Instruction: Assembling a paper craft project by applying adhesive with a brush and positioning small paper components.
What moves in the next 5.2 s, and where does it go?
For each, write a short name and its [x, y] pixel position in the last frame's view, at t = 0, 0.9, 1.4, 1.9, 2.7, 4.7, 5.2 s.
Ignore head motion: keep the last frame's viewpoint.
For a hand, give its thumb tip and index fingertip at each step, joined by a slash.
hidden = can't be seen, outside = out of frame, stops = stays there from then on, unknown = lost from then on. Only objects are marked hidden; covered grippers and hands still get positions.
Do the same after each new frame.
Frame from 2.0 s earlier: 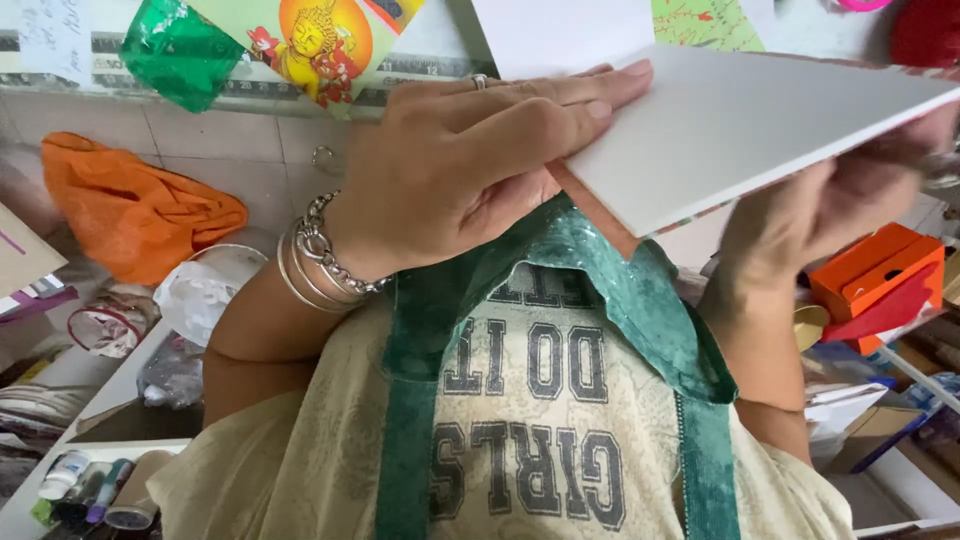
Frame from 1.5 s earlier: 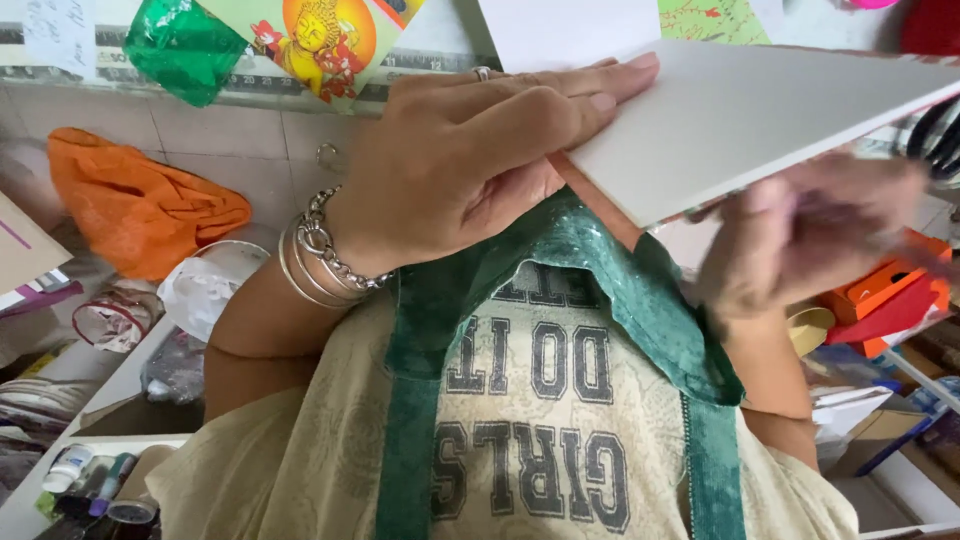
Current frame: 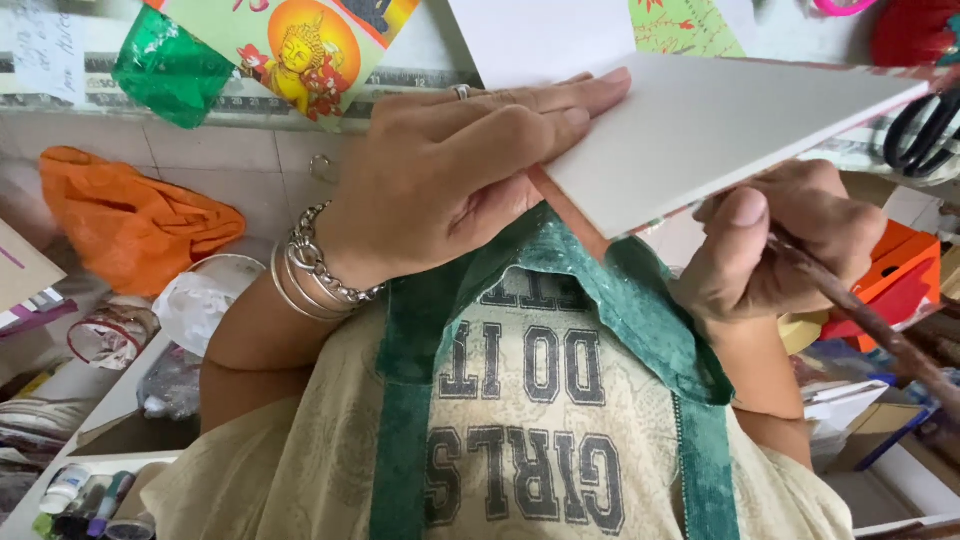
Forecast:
folded card with golden Buddha cover: [682, 123] [677, 130] outside [667, 58] [681, 78] [590, 62] [588, 55]
long flat paintbrush: [825, 285] [764, 331] hidden hidden outside [779, 257] [786, 266]
left hand: [557, 156]/[585, 134] [563, 167]/[586, 148] [563, 89]/[528, 68] [528, 143]/[541, 100] [550, 141]/[524, 107] [523, 127]/[505, 100] [529, 114]/[518, 87]
right hand: [759, 201]/[782, 208] [725, 226]/[708, 236] unknown

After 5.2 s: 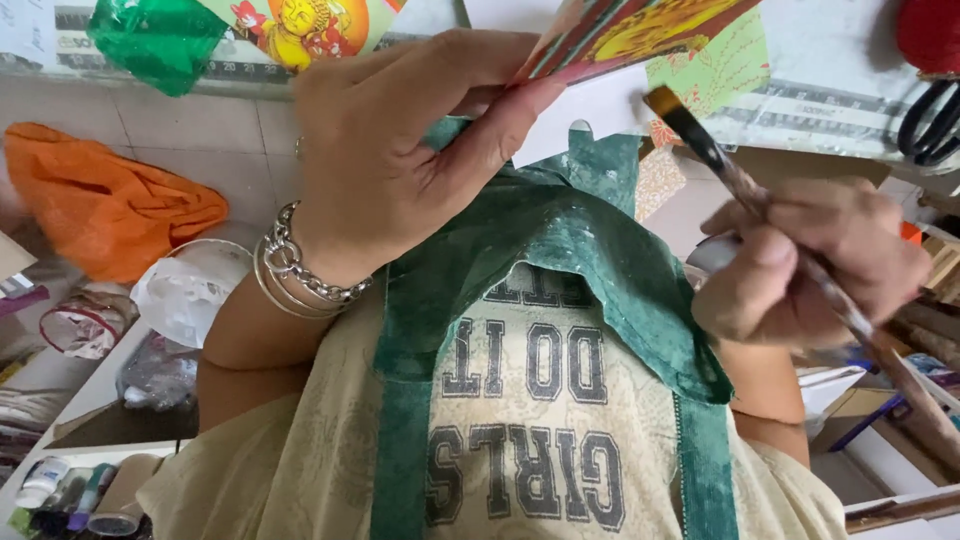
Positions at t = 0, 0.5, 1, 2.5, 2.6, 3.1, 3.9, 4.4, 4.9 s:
folded card with golden Buddha cover: [630, 30] [625, 28] [620, 29] [622, 28] [626, 29] [600, 42] [611, 34] [613, 41] [610, 42]
long flat paintbrush: [810, 262] [793, 245] [777, 303] [822, 156] [813, 178] [699, 217] [696, 233] [591, 340] [654, 319]
left hand: [559, 95]/[547, 65] [562, 90]/[547, 66] [548, 82]/[542, 62] [546, 87]/[540, 61] [545, 86]/[543, 62] [529, 90]/[513, 72] [532, 96]/[521, 75] [541, 89]/[515, 73] [540, 94]/[523, 72]
right hand: [771, 229]/[751, 236] [778, 219]/[752, 227] [763, 278]/[752, 275] [820, 153]/[829, 152] [805, 173]/[814, 170] [723, 197]/[722, 194] [704, 198]/[699, 194] [618, 241]/[625, 290] [675, 263]/[695, 310]

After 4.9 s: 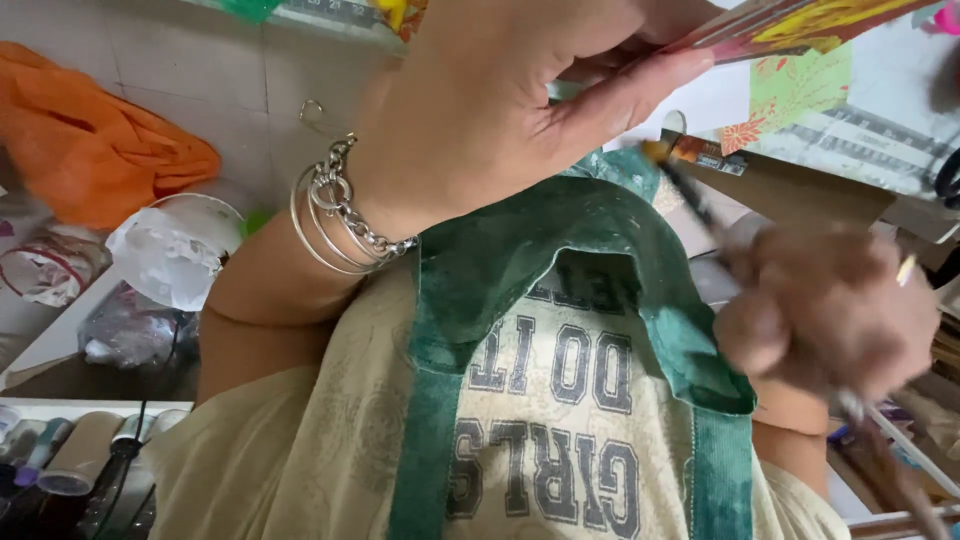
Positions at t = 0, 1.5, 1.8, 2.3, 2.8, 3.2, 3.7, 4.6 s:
folded card with golden Buddha cover: [787, 24] [781, 0] stops
long flat paintbrush: [795, 330] outside outside stops
green paper piece with red flowers: [795, 90] [795, 90] [795, 88] [811, 185] [658, 303] [658, 186] [670, 127] [663, 120]
left hand: [690, 72]/[669, 47] [665, 257]/[656, 262] [735, 159]/[758, 156] [730, 269]/[755, 276] [611, 343]/[625, 215] [600, 182]/[592, 156] [601, 107]/[586, 98] [600, 77]/[576, 88]
right hand: [756, 274]/[764, 324] [872, 138]/[884, 111] [940, 134]/[956, 87] [799, 219]/[901, 195] [720, 345]/[732, 300] [724, 169]/[745, 150] [751, 88]/[775, 118] [761, 53]/[784, 75]

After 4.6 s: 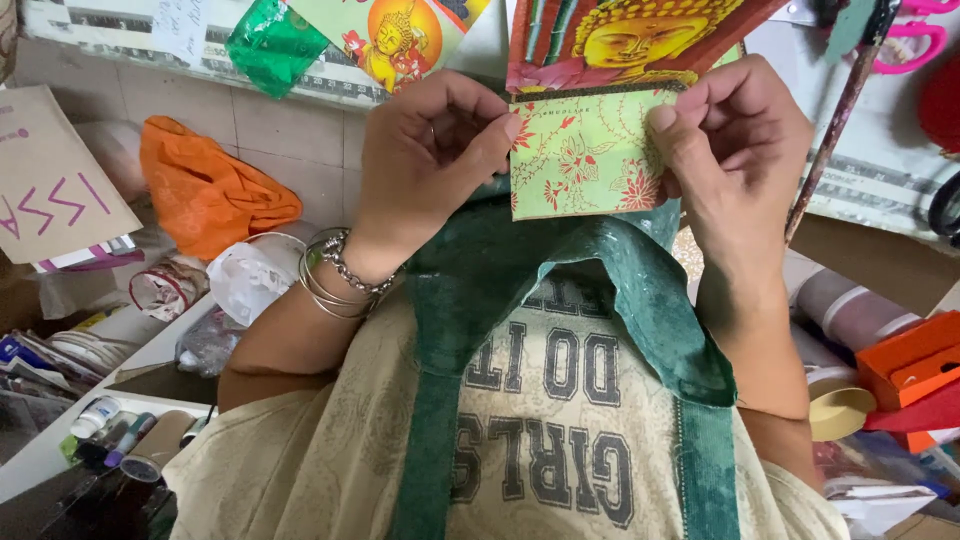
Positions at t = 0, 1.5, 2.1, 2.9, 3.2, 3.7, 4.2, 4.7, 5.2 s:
folded card with golden Buddha cover: [622, 40] [622, 40] [622, 40] [622, 40] [622, 40] [618, 57] [619, 58] [621, 62] [598, 82]
left hand: [517, 121]/[504, 130] [513, 113]/[501, 119] [513, 112]/[502, 120] [513, 114]/[500, 118] [520, 122]/[497, 94] [577, 109]/[492, 118] [580, 109]/[471, 123] [581, 112]/[504, 91] [508, 125]/[504, 91]
right hand: [662, 101]/[683, 117] [664, 90]/[695, 109] [668, 91]/[696, 106] [665, 89]/[696, 107] [661, 94]/[708, 88] [613, 108]/[657, 51] [615, 98]/[662, 77] [612, 95]/[637, 61] [875, 142]/[853, 129]

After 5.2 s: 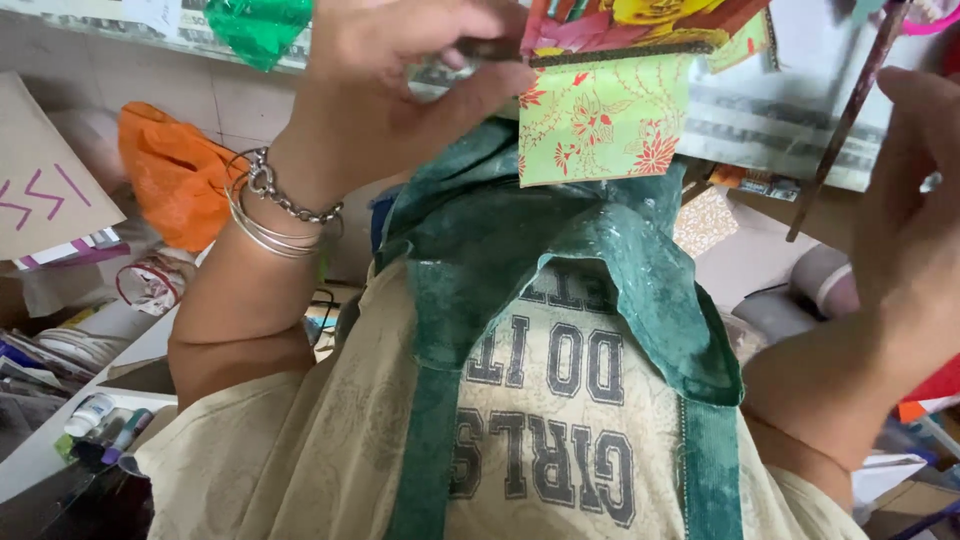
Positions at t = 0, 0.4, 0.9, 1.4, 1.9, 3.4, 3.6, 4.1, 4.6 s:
folded card with golden Buddha cover: [630, 23] [619, 25] [639, 14] outside [636, 0] [638, 18] stops
long flat paintbrush: [852, 105] [882, 94] [841, 257] [697, 208] [711, 224] [824, 168] [838, 175] [847, 151] [868, 160]
green paper piece with red flowers: [602, 120] [590, 121] [579, 117] [562, 113] [556, 112] [587, 112] [586, 113] [589, 116] [602, 109]
left hand: [522, 82]/[515, 45] [528, 77]/[528, 37] [517, 69]/[522, 43] [510, 60]/[516, 44] [508, 59]/[516, 39] [526, 56]/[525, 39] [527, 58]/[524, 42] [526, 53]/[529, 47] [537, 40]/[538, 39]
right hand: [909, 97]/[884, 84] [872, 126]/[841, 90] [737, 331]/[782, 296] [639, 175]/[656, 136] [643, 175]/[643, 172] [801, 151]/[806, 135] [820, 157]/[794, 138] [862, 146]/[816, 132] [887, 184]/[852, 151]

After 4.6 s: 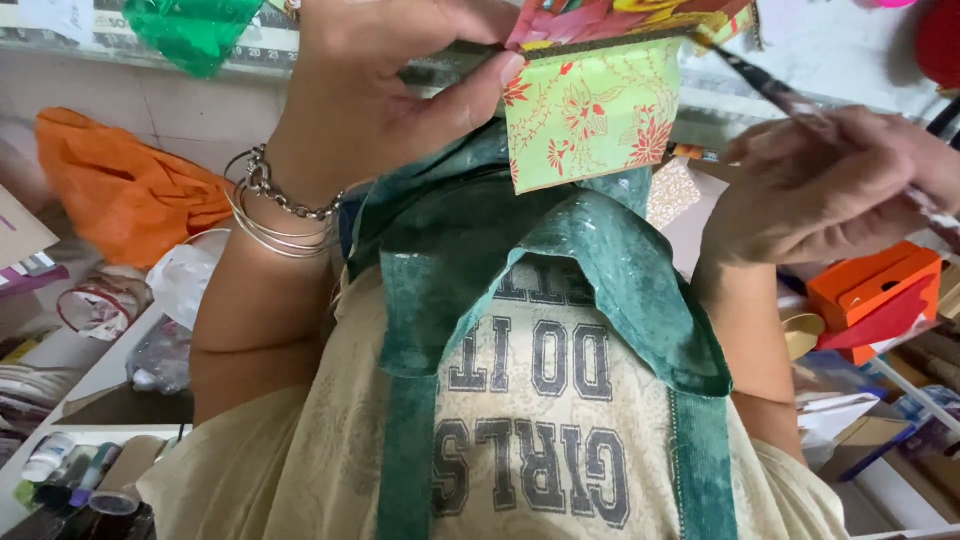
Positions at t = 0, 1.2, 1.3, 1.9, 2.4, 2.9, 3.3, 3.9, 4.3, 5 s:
long flat paintbrush: [862, 158] [828, 198] [804, 244] [816, 293] [837, 221] [783, 268] [773, 270] [742, 267] [731, 284] [679, 280]
green paper piece with red flowers: [591, 117] [586, 118] [581, 117] [577, 108] [577, 113] [571, 114] [564, 116] [565, 115] [564, 116] [557, 114]
left hand: [517, 45]/[517, 43] [535, 58]/[508, 58] [533, 60]/[505, 55] [537, 53]/[499, 56] [539, 51]/[494, 57] [538, 51]/[487, 59] [532, 57]/[500, 47] [535, 57]/[498, 56] stops
right hand: [883, 182]/[842, 147] [852, 210]/[782, 200] [790, 214]/[761, 200] [768, 218]/[736, 259] [830, 185]/[781, 200] [751, 217]/[738, 233] [731, 205]/[729, 256] [683, 199]/[695, 247] [669, 228]/[646, 245] [608, 211]/[635, 239]

